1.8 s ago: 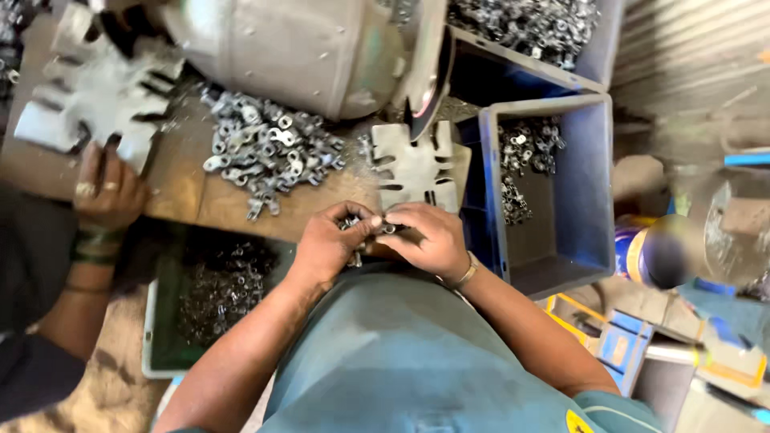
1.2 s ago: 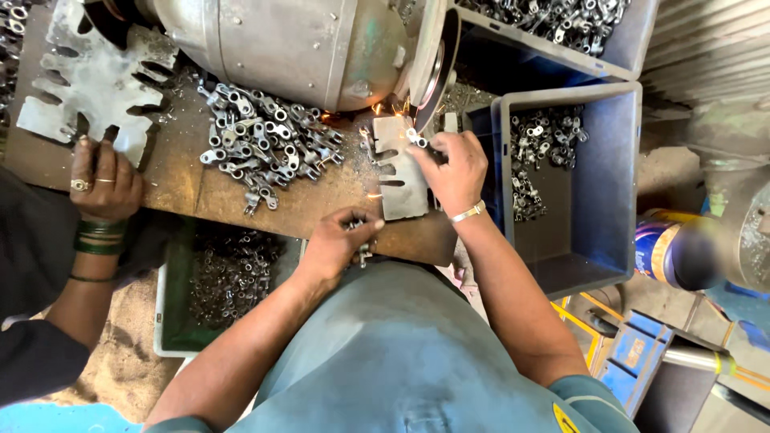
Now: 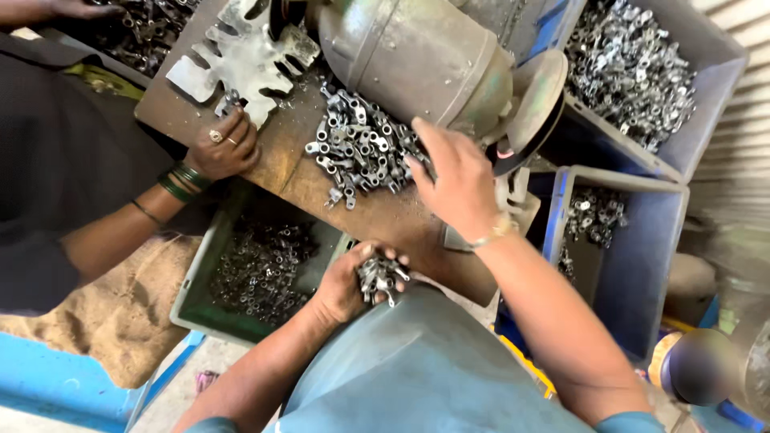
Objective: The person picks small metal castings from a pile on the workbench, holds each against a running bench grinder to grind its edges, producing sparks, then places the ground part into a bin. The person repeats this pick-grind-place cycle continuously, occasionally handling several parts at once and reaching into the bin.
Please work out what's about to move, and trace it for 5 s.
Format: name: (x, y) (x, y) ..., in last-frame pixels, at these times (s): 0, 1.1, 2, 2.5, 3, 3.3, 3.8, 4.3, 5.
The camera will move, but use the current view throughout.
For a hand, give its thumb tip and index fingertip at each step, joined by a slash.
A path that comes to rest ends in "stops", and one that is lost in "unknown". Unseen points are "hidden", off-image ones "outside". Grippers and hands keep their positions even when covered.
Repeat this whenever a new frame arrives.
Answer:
handful of small metal castings: (380, 278) (398, 283) (397, 249) (376, 250) (388, 219) (413, 232) (410, 258) (408, 264) (415, 264)
small metal casting: hidden hidden hidden (432, 178) (434, 232) (445, 247) (446, 250) (495, 200) (499, 208)
left hand: (370, 247)/(388, 255) (406, 268)/(405, 270) (419, 254)/(418, 240) (372, 233)/(382, 222) (409, 226)/(413, 201) (432, 244)/(433, 227) (426, 238)/(429, 240) (425, 249)/(426, 243) (436, 256)/(434, 247)
right hand: (399, 150)/(407, 104) (483, 187)/(512, 188) (432, 253)/(448, 227) (424, 181)/(424, 147) (433, 206)/(454, 158) (443, 223)/(450, 166) (435, 259)/(446, 236) (477, 195)/(503, 186) (480, 202)/(505, 208)

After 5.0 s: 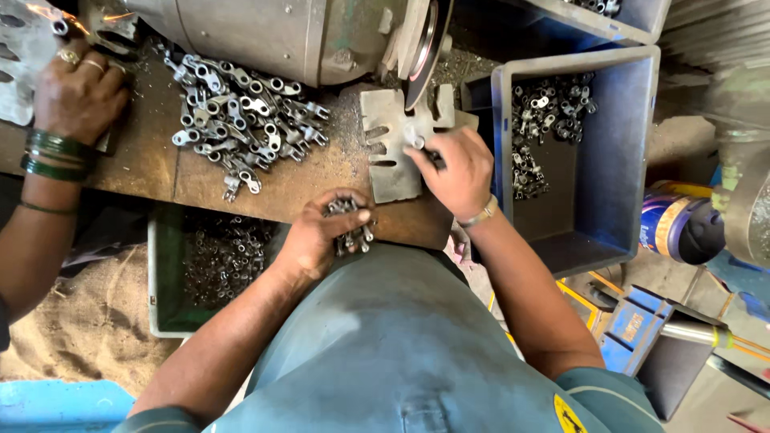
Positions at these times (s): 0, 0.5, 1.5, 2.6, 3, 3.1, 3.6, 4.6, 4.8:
handful of small metal castings: (349, 227) (397, 204) hidden hidden hidden hidden hidden hidden hidden
scoop of small metal castings: hidden hidden (557, 160) (566, 137) (564, 141) (569, 137) (590, 144) (333, 121) (330, 128)
left hand: (369, 213)/(368, 201) (414, 196)/(417, 182) (563, 129)/(587, 100) (531, 137)/(557, 90) (532, 164)/(553, 112) (550, 149)/(565, 108) (595, 176)/(592, 127) (330, 172)/(318, 128) (322, 197)/(313, 166)
right hand: (393, 140)/(422, 139) (448, 211)/(470, 201) (528, 187)/(586, 130) (564, 135)/(629, 99) (606, 108)/(622, 96) (616, 105)/(618, 95) (589, 123)/(601, 118) (380, 135)/(375, 114) (402, 178)/(398, 162)

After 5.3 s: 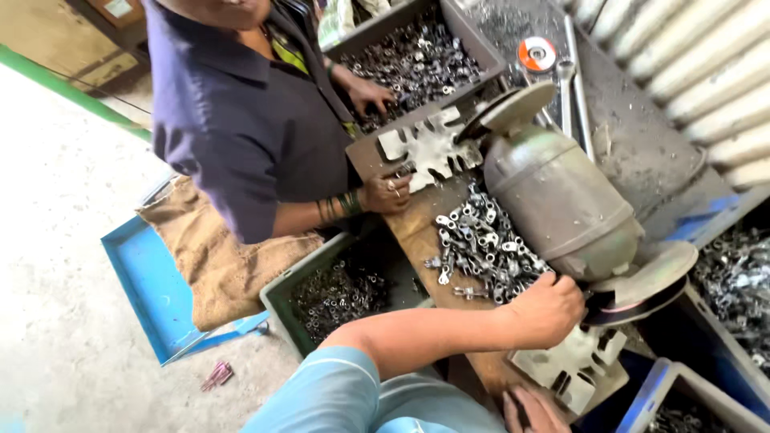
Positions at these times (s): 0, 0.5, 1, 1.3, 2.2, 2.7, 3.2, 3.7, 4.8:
small metal casting: hidden hidden (511, 364) (488, 360) (566, 348) (584, 346) (592, 346) (583, 338) hidden
left hand: (569, 322)/(569, 314) (578, 324)/(583, 317) (501, 360)/(500, 349) (489, 354)/(488, 350) (464, 224)/(428, 138) (445, 274)/(479, 273) (456, 179)/(476, 157) (516, 302)/(537, 267) (531, 355)/(528, 346)
right hand: (505, 386)/(514, 380) (523, 354)/(531, 345) (508, 381)/(530, 365) (477, 377)/(497, 357) (553, 345)/(581, 340) (566, 324)/(591, 327) (576, 323)/(596, 325) (573, 330)/(599, 334) (529, 376)/(553, 368)

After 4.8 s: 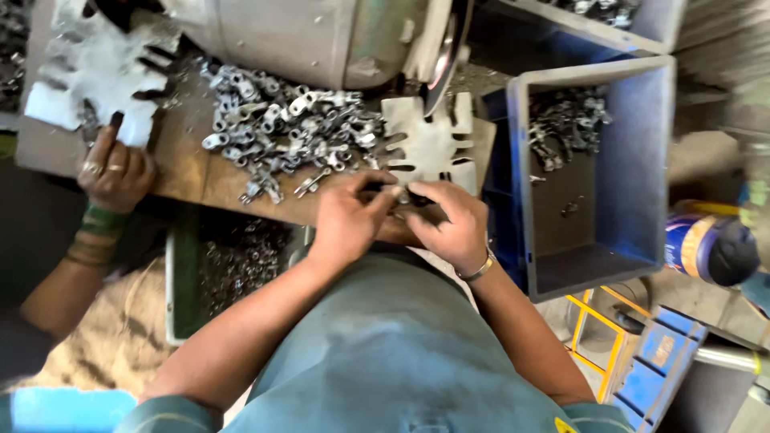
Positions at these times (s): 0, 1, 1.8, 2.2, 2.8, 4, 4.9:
small metal casting: (404, 195) (450, 141) hidden hidden hidden hidden hidden
small metal casting: hidden hidden (408, 188) (433, 120) (546, 32) hidden hidden
left hand: (395, 189)/(389, 181) (338, 178)/(324, 156) (398, 187)/(398, 173) (405, 238)/(402, 221) (393, 163)/(385, 148) (409, 210)/(407, 198) (395, 226)/(393, 211)
right hand: (407, 207)/(416, 184) (446, 151)/(468, 144) (407, 198)/(418, 181) (419, 118)/(447, 111) (537, 91)/(571, 81) (422, 124)/(447, 119) (401, 120)/(435, 113)

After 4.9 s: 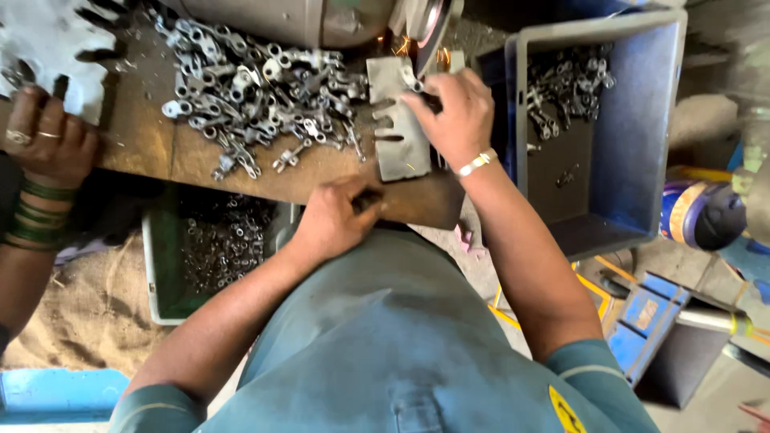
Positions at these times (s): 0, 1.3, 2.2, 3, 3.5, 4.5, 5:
small metal casting: hidden (377, 160) (382, 131) hidden hidden hidden hidden
small metal casting: hidden hidden hidden (307, 108) (416, 98) hidden hidden
small bunch of metal castings: hidden hidden hidden (275, 188) (280, 173) (307, 175) (350, 160)
small metal casting: hidden hidden hidden hidden hidden (350, 187) (413, 119)
left hand: (381, 204)/(379, 187) (369, 149)/(372, 156) (365, 159)/(361, 147) (294, 184)/(285, 165) (289, 178)/(282, 152) (332, 166)/(322, 175) (378, 155)/(374, 156)
right hand: (385, 85)/(423, 77) (375, 172)/(393, 149) (376, 135)/(386, 126) (287, 115)/(293, 83) (399, 104)/(432, 87) (446, 122)/(449, 102) (398, 124)/(417, 108)

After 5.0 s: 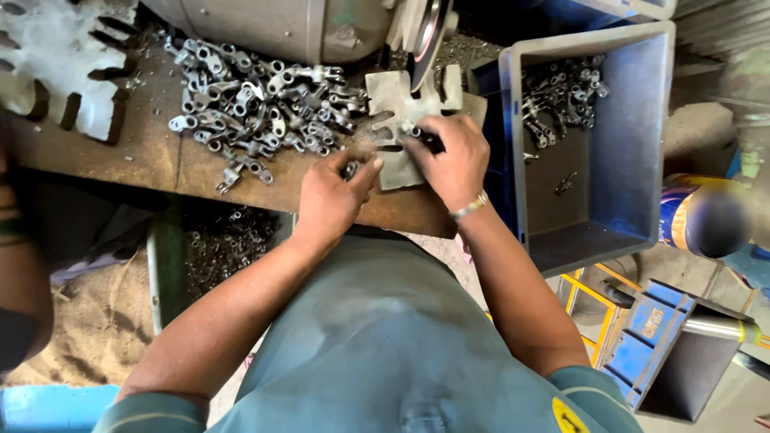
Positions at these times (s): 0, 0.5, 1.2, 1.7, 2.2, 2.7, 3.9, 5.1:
small bunch of metal castings: (351, 171) (347, 206) (353, 210) (315, 195) (275, 163) (347, 182) (312, 204) (365, 183)
small metal casting: (413, 130) (417, 104) (411, 93) hidden hidden hidden hidden hidden
small metal casting: hidden hidden hidden (330, 193) (332, 149) (372, 174) (335, 203) (394, 143)
left hand: (379, 166)/(375, 166) (369, 205)/(362, 197) (375, 210)/(373, 200) (315, 181)/(325, 180) (290, 146)/(291, 145) (363, 168)/(360, 163) (327, 193)/(329, 190) (377, 160)/(379, 158)
right hand: (398, 135)/(416, 118) (401, 107)/(428, 99) (391, 90)/(422, 82) (333, 197)/(335, 179) (335, 159)/(332, 137) (366, 182)/(373, 168) (336, 211)/(337, 187) (391, 151)/(410, 139)

